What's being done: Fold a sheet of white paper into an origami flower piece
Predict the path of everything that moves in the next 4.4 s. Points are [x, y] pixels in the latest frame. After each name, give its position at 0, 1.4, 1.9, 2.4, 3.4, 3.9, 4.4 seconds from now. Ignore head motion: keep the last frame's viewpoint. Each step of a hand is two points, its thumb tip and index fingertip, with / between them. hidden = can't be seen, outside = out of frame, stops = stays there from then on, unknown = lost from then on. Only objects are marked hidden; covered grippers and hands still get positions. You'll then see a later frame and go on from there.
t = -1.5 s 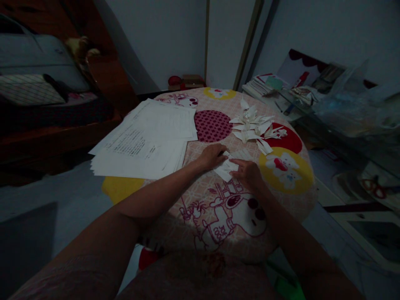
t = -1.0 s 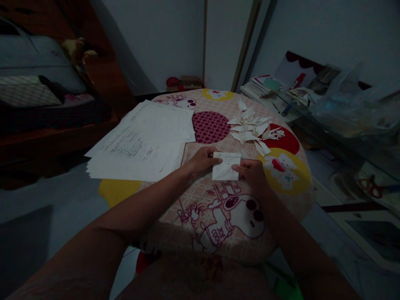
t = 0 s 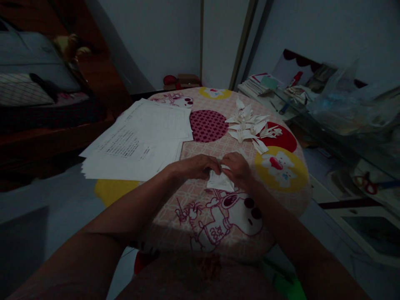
left hand: [207, 177]/[222, 179] [217, 177]/[216, 177] [216, 173]/[213, 176] [213, 173]/[212, 173] [213, 172]/[212, 172] [218, 175]/[221, 181] [220, 178]/[221, 183]
right hand: [221, 168]/[221, 168] [223, 186]/[225, 189] [225, 185]/[220, 180] [225, 185]/[219, 182] [224, 184]/[219, 184] [225, 184]/[220, 185] [234, 182]/[224, 186]

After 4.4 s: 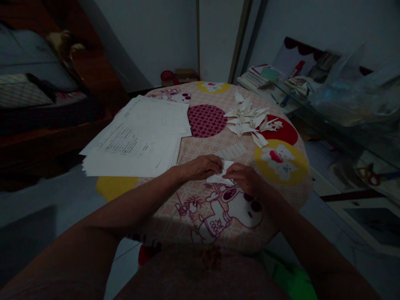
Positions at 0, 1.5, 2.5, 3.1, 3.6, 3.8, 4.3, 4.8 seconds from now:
small folded white origami paper: [221, 176] [222, 174] [218, 171] [225, 162] [219, 172] [221, 170] [219, 173] [221, 170]
left hand: [219, 173]/[220, 177] [220, 175]/[221, 175] [204, 163]/[221, 166] [216, 168]/[222, 163] [215, 166]/[217, 158] [213, 167]/[217, 158] [212, 172]/[217, 172] [213, 184]/[218, 180]
right hand: [233, 177]/[223, 181] [232, 189]/[222, 185] [224, 186]/[219, 179] [235, 167]/[227, 164] [228, 174]/[227, 159] [230, 170]/[228, 161] [229, 179]/[221, 179] [226, 180]/[222, 183]

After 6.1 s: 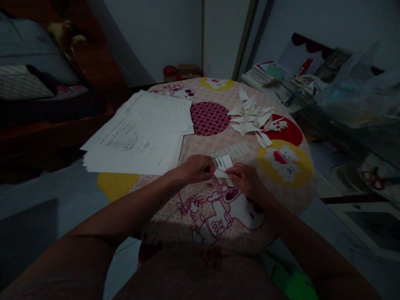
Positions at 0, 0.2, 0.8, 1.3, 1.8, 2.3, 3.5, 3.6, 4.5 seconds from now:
left hand: [210, 175]/[211, 174] [211, 175]/[210, 174] [213, 172]/[210, 173] [212, 173]/[209, 175] [212, 172]/[209, 174] [213, 173]/[209, 174] [213, 173]/[215, 168] [215, 173]/[223, 170] [212, 177]/[218, 183]
right hand: [229, 175]/[224, 175] [229, 175]/[224, 176] [230, 176]/[225, 171] [231, 176]/[225, 171] [233, 177]/[226, 169] [232, 177]/[226, 168] [235, 176]/[226, 162] [235, 177]/[226, 162] [225, 177]/[224, 173]

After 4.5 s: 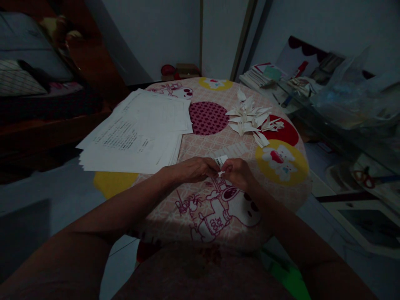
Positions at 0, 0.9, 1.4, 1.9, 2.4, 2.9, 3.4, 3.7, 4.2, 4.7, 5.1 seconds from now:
small folded white origami paper: [221, 164] [224, 167] [226, 168] [228, 169] [232, 174] [230, 176] [231, 173] stops
left hand: [210, 176]/[216, 182] [210, 177]/[207, 182] [217, 176]/[222, 177] [223, 181]/[224, 177] [218, 185]/[229, 183] [212, 180]/[226, 182] [224, 182]/[222, 184] [224, 175]/[223, 176] stops
right hand: [223, 176]/[222, 173] [234, 169]/[234, 170] [221, 159]/[221, 157] [231, 168]/[238, 169] [231, 183]/[239, 187] [241, 181]/[233, 176] [235, 180]/[235, 185] [236, 177]/[241, 184] [235, 177]/[238, 181] [233, 176]/[238, 181] [237, 177]/[239, 177]

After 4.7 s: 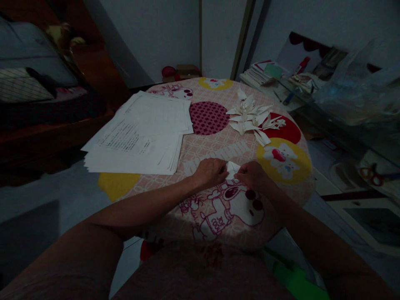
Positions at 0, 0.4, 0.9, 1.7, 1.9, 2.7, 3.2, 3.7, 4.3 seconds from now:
left hand: [226, 173]/[223, 174] [226, 173]/[223, 173] [226, 172]/[223, 174] [213, 173]/[214, 177] [213, 174]/[213, 177] [213, 175]/[209, 177] [213, 175]/[210, 177] [213, 175]/[211, 177] [209, 177]/[208, 177]
right hand: [235, 175]/[239, 180] [239, 176]/[240, 176] [232, 167]/[233, 165] [229, 176]/[230, 170] [229, 176]/[230, 170] [224, 177]/[228, 169] [227, 177]/[228, 170] [234, 177]/[229, 170] [235, 177]/[229, 169]

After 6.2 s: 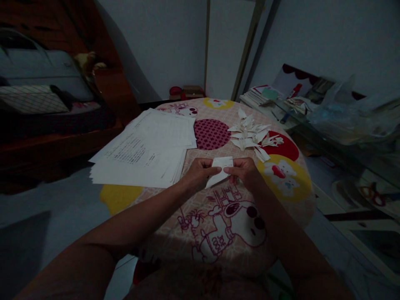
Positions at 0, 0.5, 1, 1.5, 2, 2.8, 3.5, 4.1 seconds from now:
small folded white origami paper: [221, 169] [220, 172] [216, 169] [215, 167] [219, 173] [218, 176] [216, 177] [219, 174]
left hand: [223, 171]/[223, 170] [225, 172]/[225, 172] [221, 166]/[219, 167] [218, 164]/[215, 166] [223, 171]/[221, 171] [222, 171]/[217, 174] [220, 169]/[219, 170] [219, 165]/[218, 171]
right hand: [223, 169]/[227, 174] [223, 167]/[228, 176] [216, 173]/[220, 180] [211, 179]/[217, 186] [223, 167]/[225, 171] [225, 171]/[222, 166] [228, 172]/[217, 170] [230, 163]/[224, 168]

